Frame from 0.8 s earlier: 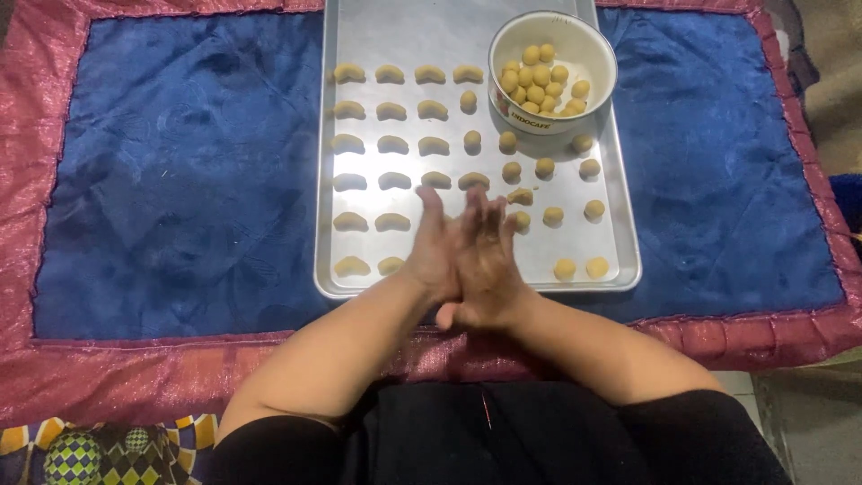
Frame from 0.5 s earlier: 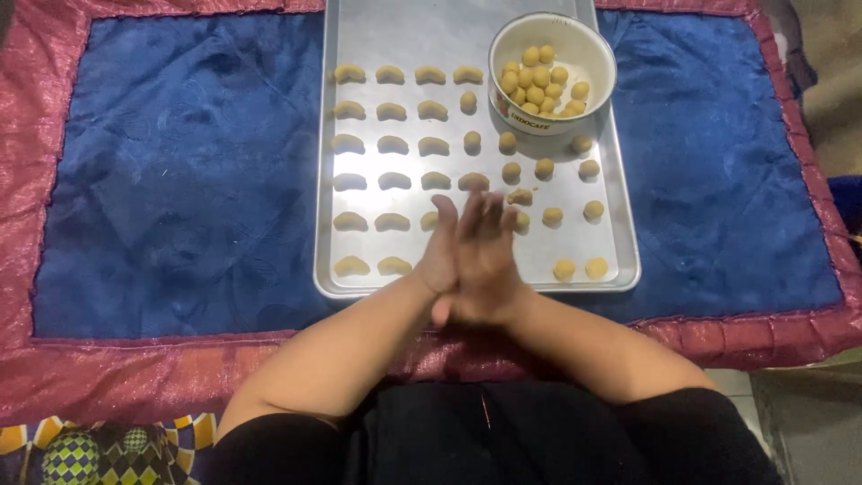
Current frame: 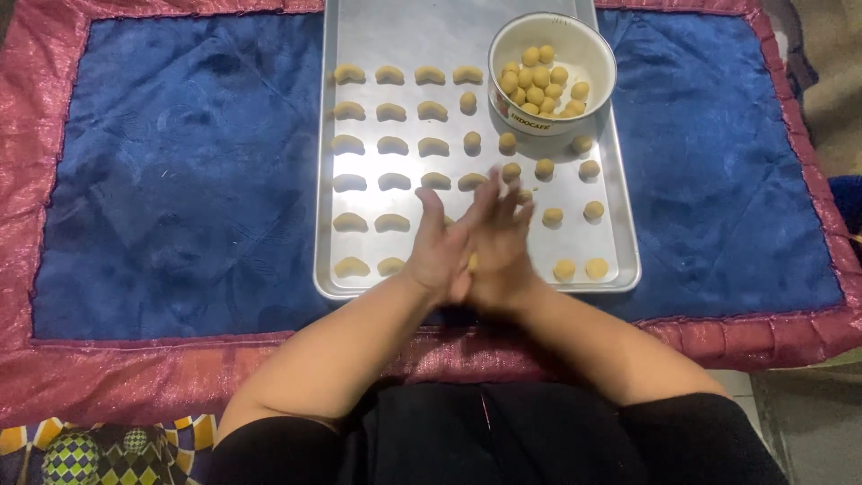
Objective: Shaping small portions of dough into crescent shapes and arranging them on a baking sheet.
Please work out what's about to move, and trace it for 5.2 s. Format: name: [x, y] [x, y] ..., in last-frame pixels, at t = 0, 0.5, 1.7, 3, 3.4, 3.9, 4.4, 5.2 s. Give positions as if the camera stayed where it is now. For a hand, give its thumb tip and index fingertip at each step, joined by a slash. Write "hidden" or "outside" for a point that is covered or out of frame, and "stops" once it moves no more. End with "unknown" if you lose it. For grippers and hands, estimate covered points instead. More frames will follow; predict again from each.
small yellow dough piece: [473, 261] hidden hidden [477, 256] [486, 255] [497, 253] [517, 263] [516, 260]
left hand: [403, 197]/[511, 188] [417, 205]/[506, 194] [432, 234]/[507, 181] [418, 192]/[493, 185] [500, 212]/[496, 197] [486, 199]/[482, 182] [439, 150]/[435, 136] [474, 271]/[472, 251]
right hand: [453, 299]/[488, 192] [464, 240]/[512, 162] [451, 330]/[486, 203] [469, 268]/[477, 246] [487, 268]/[491, 273] [499, 257]/[497, 247] [523, 265]/[525, 253] [520, 267]/[522, 254]

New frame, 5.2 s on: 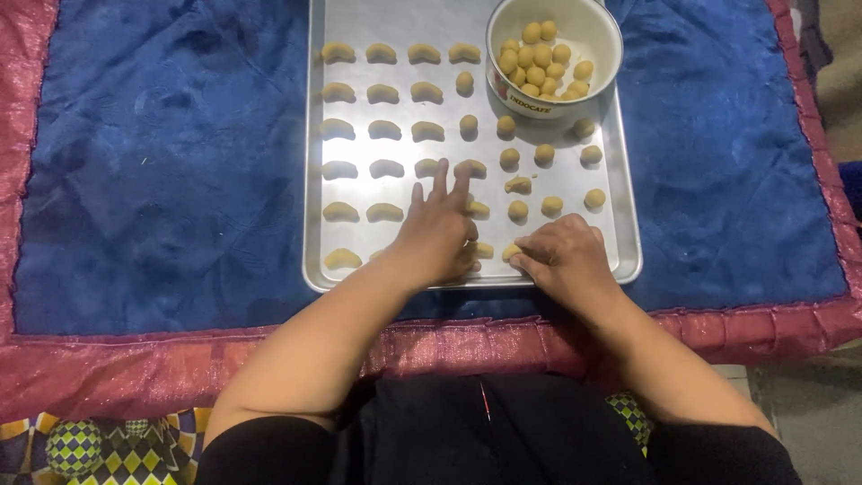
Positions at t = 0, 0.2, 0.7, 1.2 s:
small yellow dough piece: [513, 252] [513, 251] [516, 250] [472, 254]
left hand: [469, 264]/[467, 244] [471, 258]/[468, 243] [469, 266]/[468, 240] [350, 163]/[351, 144]
right hand: [517, 260]/[520, 246] [514, 262]/[517, 243] [515, 266]/[515, 241] [467, 230]/[467, 222]

